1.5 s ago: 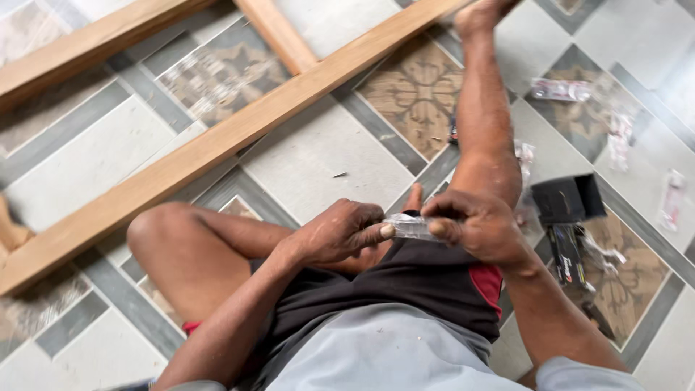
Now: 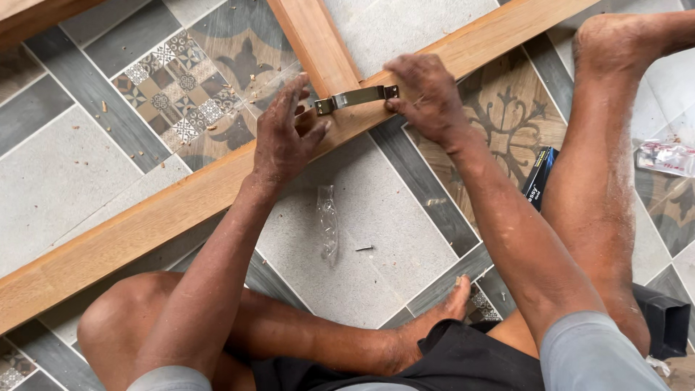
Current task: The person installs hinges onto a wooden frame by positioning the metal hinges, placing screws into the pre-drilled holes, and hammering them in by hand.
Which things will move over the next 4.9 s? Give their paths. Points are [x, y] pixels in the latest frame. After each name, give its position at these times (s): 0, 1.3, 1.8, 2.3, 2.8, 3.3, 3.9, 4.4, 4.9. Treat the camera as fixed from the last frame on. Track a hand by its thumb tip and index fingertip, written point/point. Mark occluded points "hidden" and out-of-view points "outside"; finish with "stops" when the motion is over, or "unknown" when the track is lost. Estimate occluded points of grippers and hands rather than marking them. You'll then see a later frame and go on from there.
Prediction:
metal pull handle: [356, 97] [352, 97] [350, 97] [359, 109] [460, 178] stops
left hand: [328, 125]/[307, 79] [323, 124]/[316, 85] [323, 124]/[314, 83] [324, 126]/[315, 83] [353, 191]/[362, 174] [428, 305]/[435, 292] [416, 284]/[417, 267] [423, 324]/[438, 317] [434, 337]/[448, 327]
right hand: [385, 103]/[385, 76] [382, 88]/[379, 76] [380, 88]/[378, 74] [409, 80]/[420, 32] [643, 302]/[652, 296] [496, 255]/[499, 246] [582, 288]/[583, 284] [432, 311]/[439, 304] [422, 329]/[433, 315]

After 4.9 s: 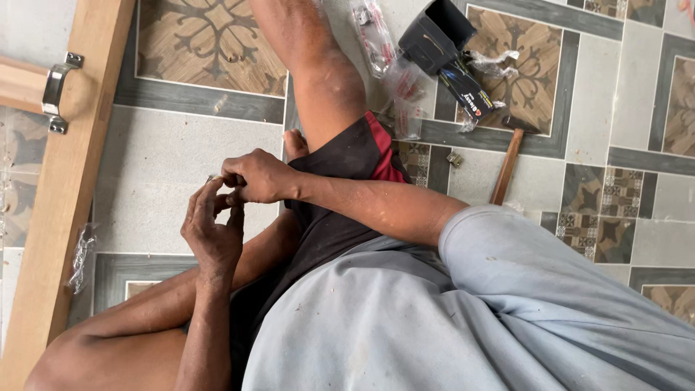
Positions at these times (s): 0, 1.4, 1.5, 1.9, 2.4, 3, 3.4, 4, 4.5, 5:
metal pull handle: [55, 89] [13, 70] [9, 71] outside outside outside outside outside stops
hammer with wooden handle: [505, 174] [517, 183] [530, 187] [190, 98] [52, 170] [103, 163] [99, 164] [19, 133] [66, 178] [63, 178]
small dark screw: [223, 180] [31, 104] [26, 105] outside [9, 105] [9, 106] [9, 107] [1, 104] stops
left hand: [234, 198]/[220, 181] [48, 113]/[6, 91] [45, 112]/outside [31, 100]/outside [34, 107]/outside [37, 103]/outside [35, 102]/outside [98, 147]/outside [88, 143]/outside [89, 140]/outside
right hand: [226, 201]/[229, 184] [511, 174]/[511, 180] [525, 155]/[522, 158] [297, 198]/[302, 185] [215, 199]/[202, 160] [230, 189]/[221, 153] [230, 192]/[223, 155] [203, 177]/[216, 164] [209, 189]/[213, 170] [209, 185]/[211, 164]

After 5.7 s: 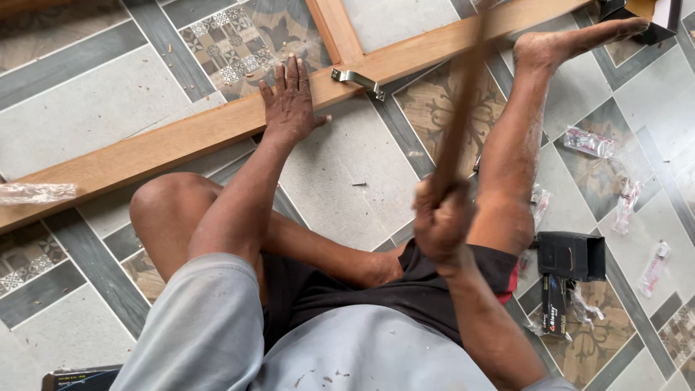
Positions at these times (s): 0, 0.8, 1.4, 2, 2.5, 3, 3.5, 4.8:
metal pull handle: [361, 80] [361, 80] [361, 80] [388, 86] [403, 73] [399, 75] [394, 65] [330, 77]
hammer with wooden handle: [465, 98] [373, 148] [381, 162] [376, 278] stops
left hand: [330, 122]/[299, 60] [333, 118]/[300, 57] [331, 117]/[301, 55] [363, 115]/[378, 65] [376, 100]/[389, 57] [373, 106]/[384, 61] [374, 100]/[373, 48] [308, 116]/[297, 72]
right hand: [410, 190]/[420, 190] [387, 212]/[401, 205] [391, 222]/[403, 213] [412, 260]/[417, 237] [381, 108]/[392, 66] [378, 110]/[383, 72] [382, 90]/[381, 77] [356, 90]/[356, 79]

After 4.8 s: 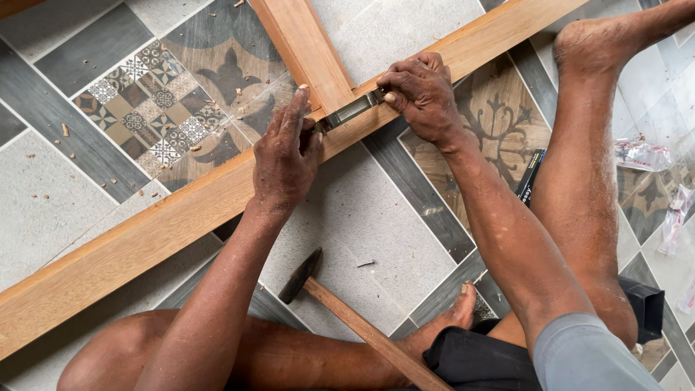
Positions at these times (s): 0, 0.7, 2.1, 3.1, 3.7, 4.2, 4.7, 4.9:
metal pull handle: [352, 110] [360, 103] [361, 104] [359, 96] [393, 83] stops
small black and blue Glossy box: [530, 177] [530, 177] [530, 177] [530, 177] [530, 177] [530, 177] [537, 181] [570, 229]
left hand: [316, 137]/[303, 88] [363, 130]/[362, 83] [381, 115]/[377, 50] [314, 134]/[325, 88] [314, 131]/[331, 89] [415, 267]/[445, 239] [422, 268]/[445, 241] [426, 258]/[445, 236]
right hand: [380, 100]/[381, 85] [379, 106]/[380, 81] [390, 99]/[394, 65] [406, 92]/[399, 76] [590, 263]/[594, 259] [481, 281]/[497, 271] [534, 214]/[557, 208] [565, 250]/[586, 251]

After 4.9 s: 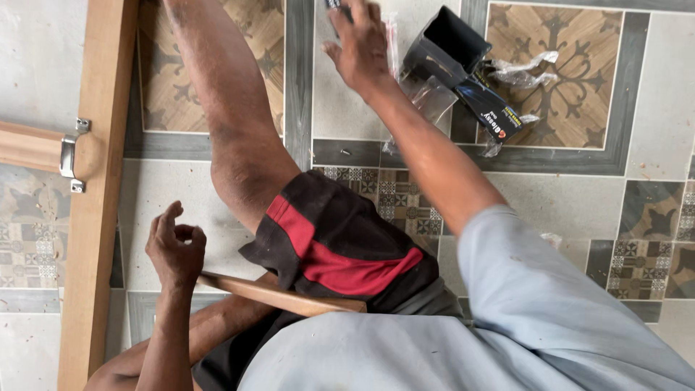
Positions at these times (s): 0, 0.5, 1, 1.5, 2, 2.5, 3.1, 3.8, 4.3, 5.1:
hammer with wooden handle: [271, 296] [271, 296] [271, 296] [271, 296] [278, 237] [174, 125] [150, 169] [117, 163] [143, 171] [151, 170]
small black and blue Glossy box: [337, 5] outside stops
small dark screw: [345, 152] [294, 171] [230, 194] [233, 204] [38, 152] [34, 146] hidden hidden [34, 158] hidden
left hand: [192, 230]/[180, 204] [205, 192]/[187, 171] [193, 238]/[155, 219] [196, 225]/[171, 203] [36, 153]/[11, 130] [29, 147]/outside [50, 147]/outside [47, 148]/outside [50, 155]/outside [37, 154]/outside
right hand: [327, 45]/[335, 19] [360, 124]/[359, 122] [217, 213]/[212, 206] [218, 217]/[214, 200] [249, 289]/[245, 244] [137, 256]/[136, 218] [173, 225]/[124, 190] [159, 221]/[100, 201] [166, 228]/[115, 199] [167, 228]/[134, 189]

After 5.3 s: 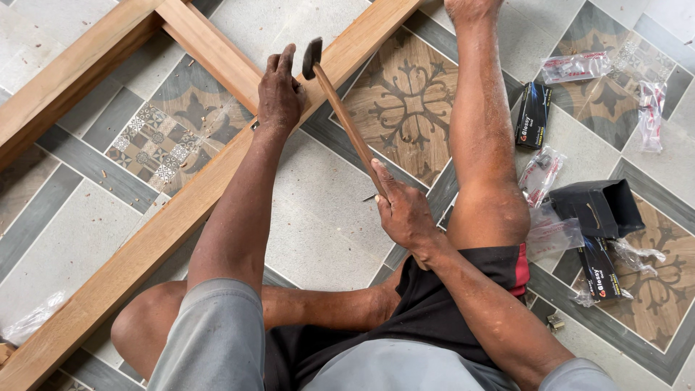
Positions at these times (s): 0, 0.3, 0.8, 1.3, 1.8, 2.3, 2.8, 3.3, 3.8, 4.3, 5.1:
hammer with wooden handle: [361, 148] [357, 146] [359, 150] [458, 83] [548, 68] [564, 57] [521, 59] [402, 77] [343, 141] [407, 206] [420, 214]
left hand: [290, 86]/[289, 44] [289, 86]/[286, 40] [285, 83]/[281, 37] [290, 94]/[266, 66] [289, 88]/[265, 63] [291, 80]/[267, 53] [291, 83]/[268, 56] [292, 87]/[270, 62] [293, 95]/[264, 70] [279, 131]/[250, 103] [298, 214]/[290, 203]
right hand: [375, 201]/[374, 158] [377, 196]/[368, 159] [374, 200]/[370, 160] [401, 159]/[432, 133] [419, 150]/[492, 123] [408, 148]/[432, 116] [422, 150]/[477, 130] [377, 167]/[387, 136] [368, 195]/[361, 156] [447, 212]/[450, 187] [566, 199]/[582, 194]

